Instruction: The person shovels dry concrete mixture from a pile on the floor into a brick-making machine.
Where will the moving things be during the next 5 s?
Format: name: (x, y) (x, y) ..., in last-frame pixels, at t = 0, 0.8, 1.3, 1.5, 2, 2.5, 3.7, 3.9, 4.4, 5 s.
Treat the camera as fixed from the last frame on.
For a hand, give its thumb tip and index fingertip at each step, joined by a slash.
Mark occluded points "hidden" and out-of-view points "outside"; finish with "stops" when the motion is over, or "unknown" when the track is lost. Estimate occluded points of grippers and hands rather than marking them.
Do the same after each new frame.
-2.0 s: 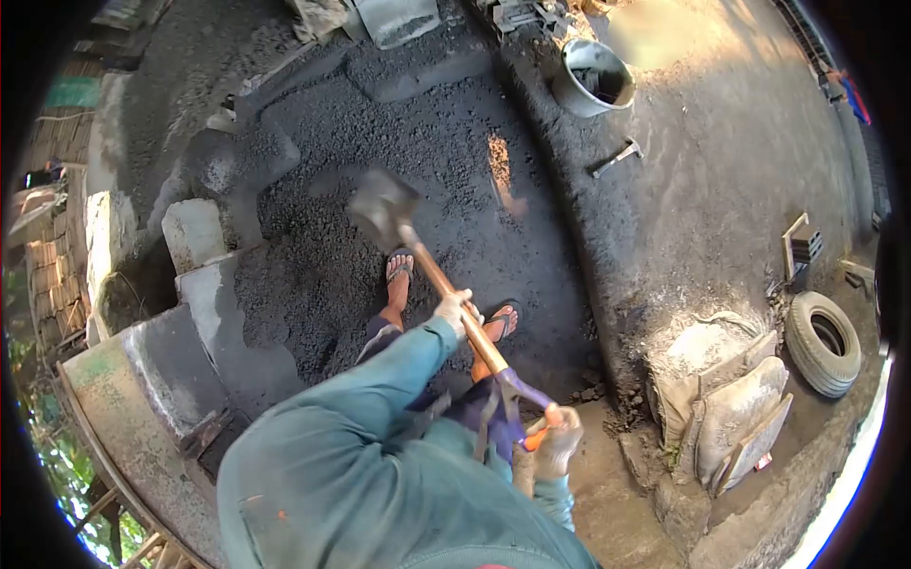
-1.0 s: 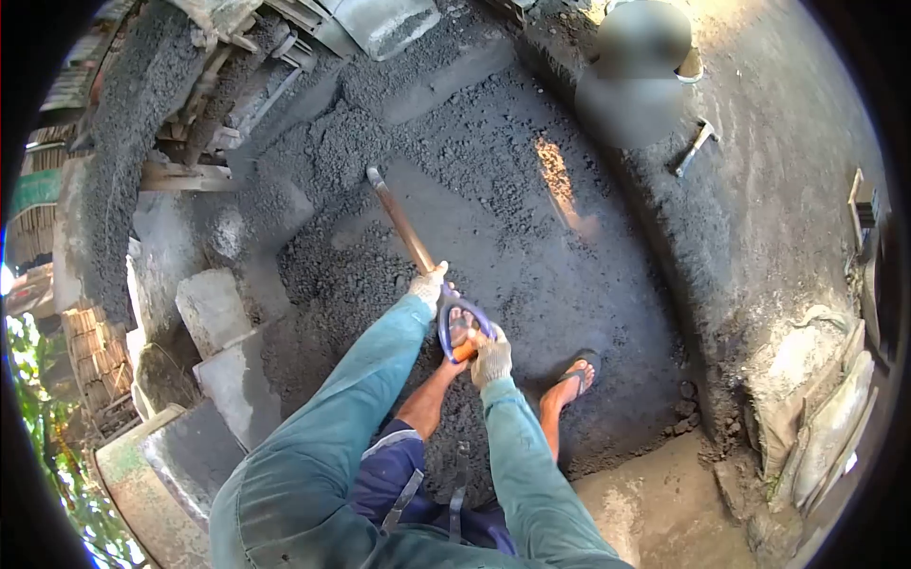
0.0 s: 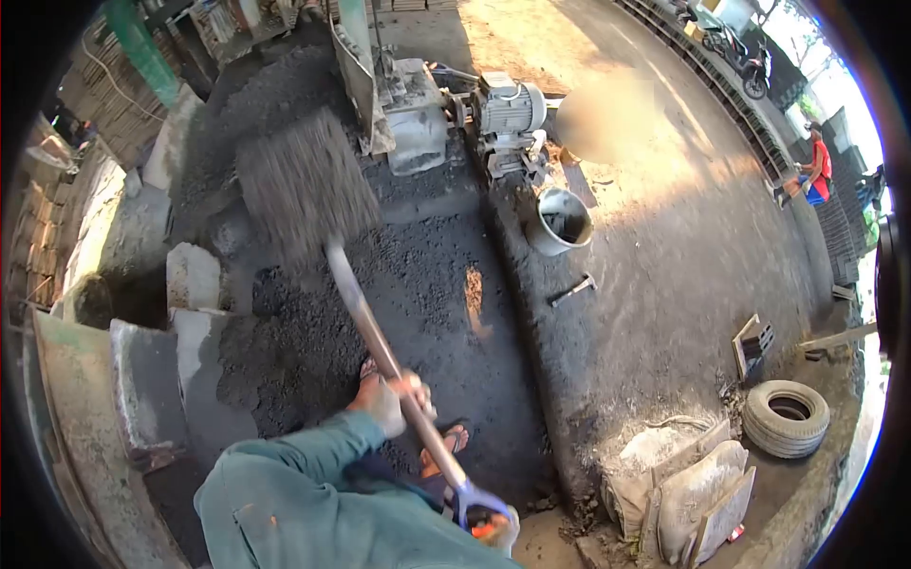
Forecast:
shovel with wooden shaft and purple handle: (374, 341) (347, 310) (365, 304) (368, 317) (406, 406) (416, 392) (380, 303) (389, 326) (414, 413) (387, 378)
left hand: (420, 384)/(418, 390) (352, 334)/(353, 354) (370, 323)/(378, 342) (376, 331)/(379, 342) (435, 434)/(433, 437) (452, 423)/(453, 425) (377, 315)/(373, 329) (397, 338)/(398, 346) (452, 438)/(450, 440) (408, 391)/(405, 396)
right hand: (498, 505)/(502, 505) (353, 365)/(358, 363) (390, 366)/(394, 364) (402, 411)/(406, 410) (490, 513)/(486, 511) (514, 532)/(519, 530) (405, 365)/(408, 364) (426, 421)/(430, 422) (519, 525)/(523, 521) (457, 494)/(464, 491)

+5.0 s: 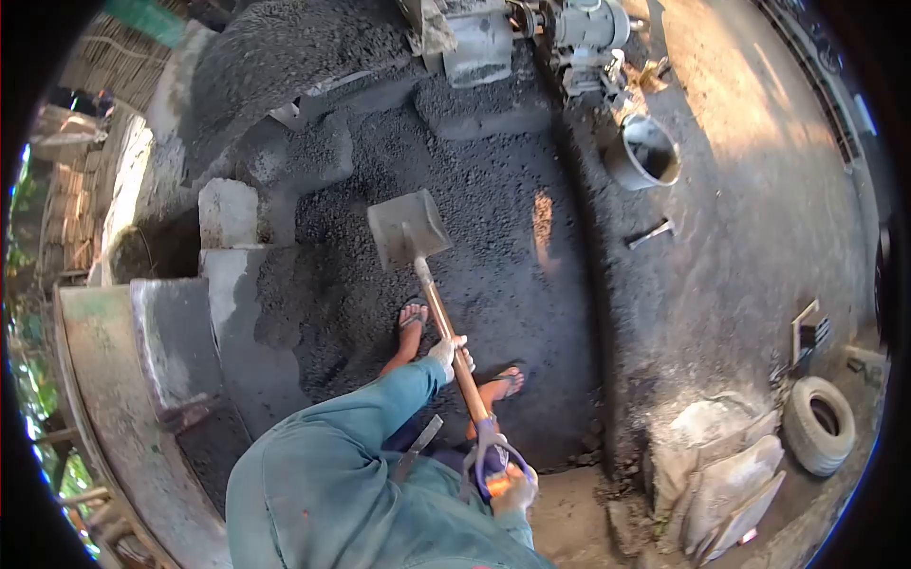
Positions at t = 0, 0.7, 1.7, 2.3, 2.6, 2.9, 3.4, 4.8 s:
shovel with wooden shaft and purple handle: (443, 324) (400, 202) (438, 347) (382, 230) (323, 141) (311, 166) (191, 260) outside
left hand: (465, 338)/(462, 343) (390, 219)/(385, 228) (478, 369)/(477, 374) (414, 232)/(415, 239) (338, 127)/(343, 134) (347, 164)/(349, 171) (240, 202)/(254, 202) outside
right hand: (509, 466)/(516, 463) (411, 265)/(414, 268) (561, 487)/(564, 484) (516, 382)/(530, 379) (347, 204)/(339, 188) (320, 218)/(317, 217) (204, 202)/(176, 188) (326, 520)/(329, 514)

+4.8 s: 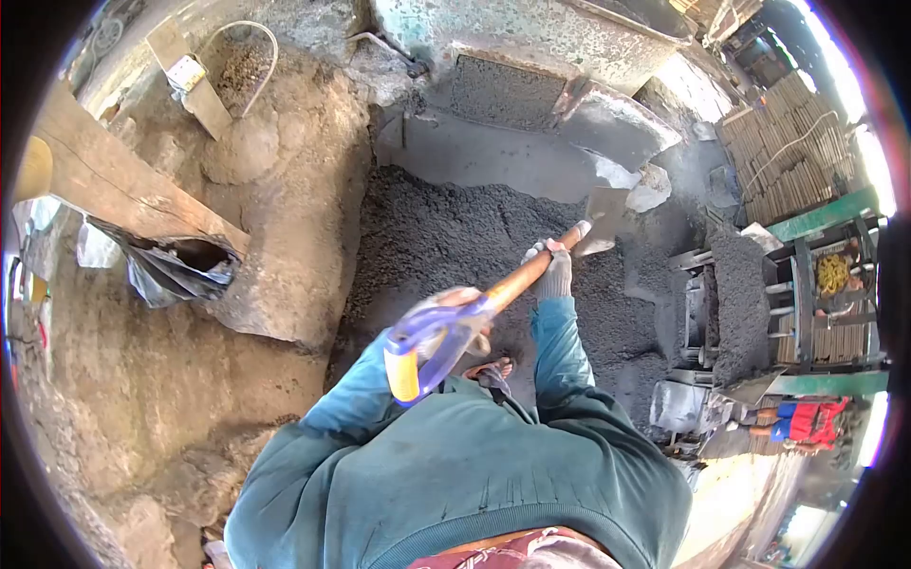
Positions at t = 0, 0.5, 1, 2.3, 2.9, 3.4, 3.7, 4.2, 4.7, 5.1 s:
shovel with wooden shaft and purple handle: (530, 270) (456, 274) (365, 349) (725, 187) (704, 311) (605, 305) (556, 253) (699, 81) (696, 21) (682, 2)
left hand: (474, 299)/(493, 315) (311, 318)/(328, 330) (310, 418)/(324, 432) (615, 90)/(611, 117) (525, 286)/(524, 277) (499, 313)/(511, 306) (583, 265)/(583, 265) (690, 18)/(684, 28) (691, 4)/(692, 9) (681, 0)/(678, 3)
right hand: (548, 244)/(545, 245) (477, 250)/(479, 253) (351, 344)/(352, 347) (738, 199)/(736, 198) (702, 296)/(709, 299) (571, 357)/(575, 346) (551, 344)/(562, 329) (703, 338)/(737, 330) (784, 175)/(798, 177) (750, 49)/(763, 38)

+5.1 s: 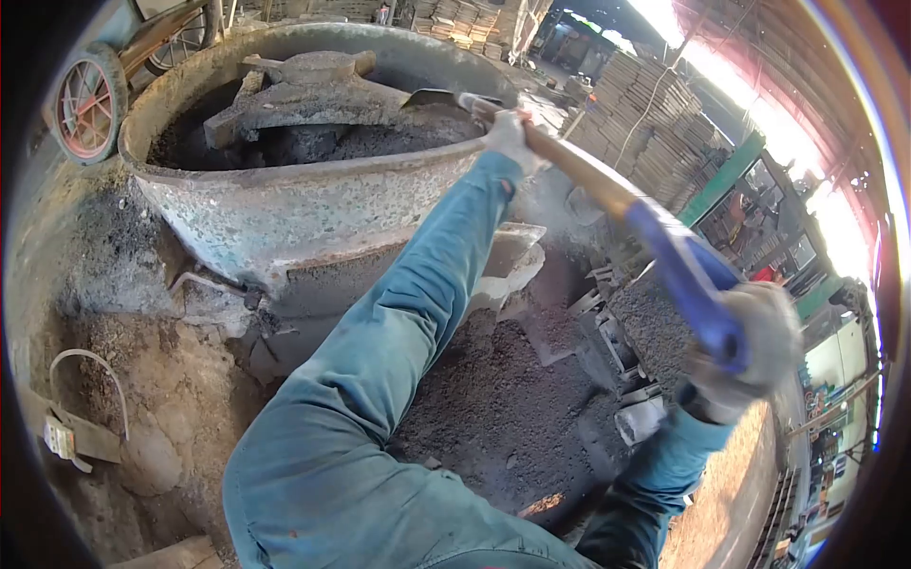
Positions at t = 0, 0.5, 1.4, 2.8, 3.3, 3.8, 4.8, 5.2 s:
shovel with wooden shaft and purple handle: (558, 155) (493, 141) (360, 178) (649, 256) (601, 315) (558, 402) (623, 448) (639, 412)
left hand: (532, 107)/(527, 110) (455, 77)/(455, 83) (338, 127)/(343, 135) (618, 166)/(619, 175) (607, 304)/(607, 298) (618, 464)/(628, 445) (645, 456)/(640, 458) (663, 413)/(659, 412)
right hand: (709, 327)/(734, 300) (643, 383)/(693, 348) (672, 420)/(678, 408) (666, 432)/(672, 422) (695, 536)/(722, 532) (545, 545)/(555, 541) outside (576, 550)/(571, 551)

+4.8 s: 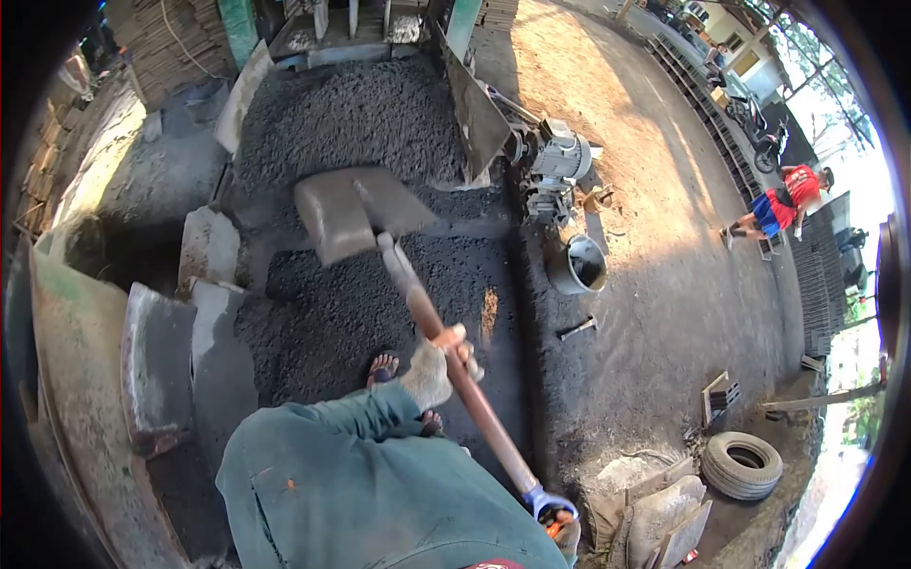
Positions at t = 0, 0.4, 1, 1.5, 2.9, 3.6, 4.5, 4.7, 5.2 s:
shovel with wooden shaft and purple handle: (434, 327) (403, 255) (402, 172) (471, 322) (462, 237) (389, 125) (432, 501) (421, 505) outside
left hand: (459, 333)/(456, 344) (418, 247)/(411, 253) (394, 104)/(394, 116) (500, 336)/(492, 339) (411, 208)/(499, 230) (354, 85)/(364, 94) (382, 498)/(390, 503) (394, 513)/(399, 516) outside
right hand: (564, 504)/(559, 509) (525, 464)/(520, 470) (495, 333)/(491, 318) (556, 522)/(552, 520) unknown

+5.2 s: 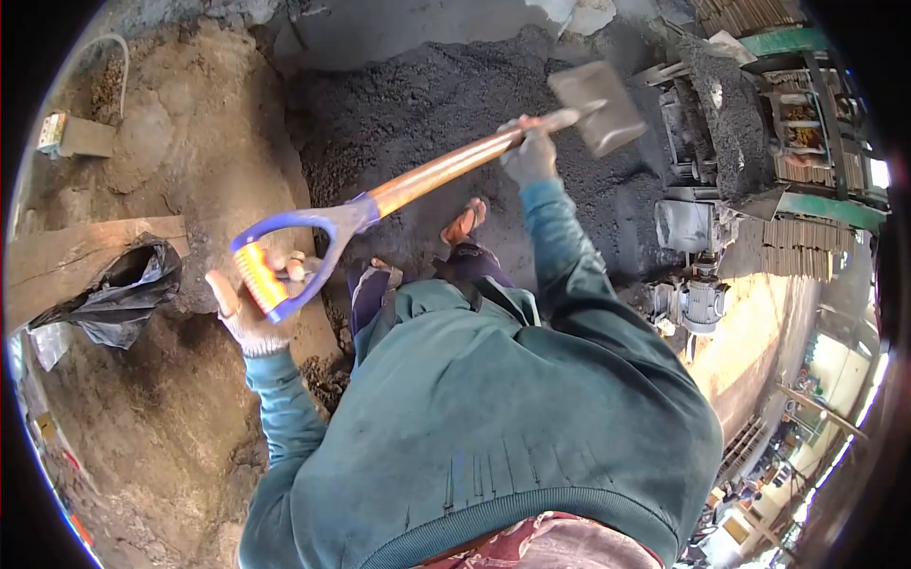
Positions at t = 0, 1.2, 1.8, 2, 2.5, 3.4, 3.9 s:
shovel with wooden shaft and purple handle: (463, 159) (585, 161) (546, 255) (459, 313) (490, 274) (524, 70) (384, 277)
left hand: (214, 268)/(262, 248) (589, 167)/(587, 146) (357, 141)/(349, 152) (339, 132)/(335, 141) (405, 102)/(400, 110) (454, 70)/(460, 70) (341, 431)/(361, 422)
right hand: (524, 119)/(525, 120) (565, 168)/(563, 168) (536, 260)/(542, 260) (441, 324)/(438, 325) (474, 295)/(474, 295) (544, 65)/(537, 67) (367, 296)/(370, 296)

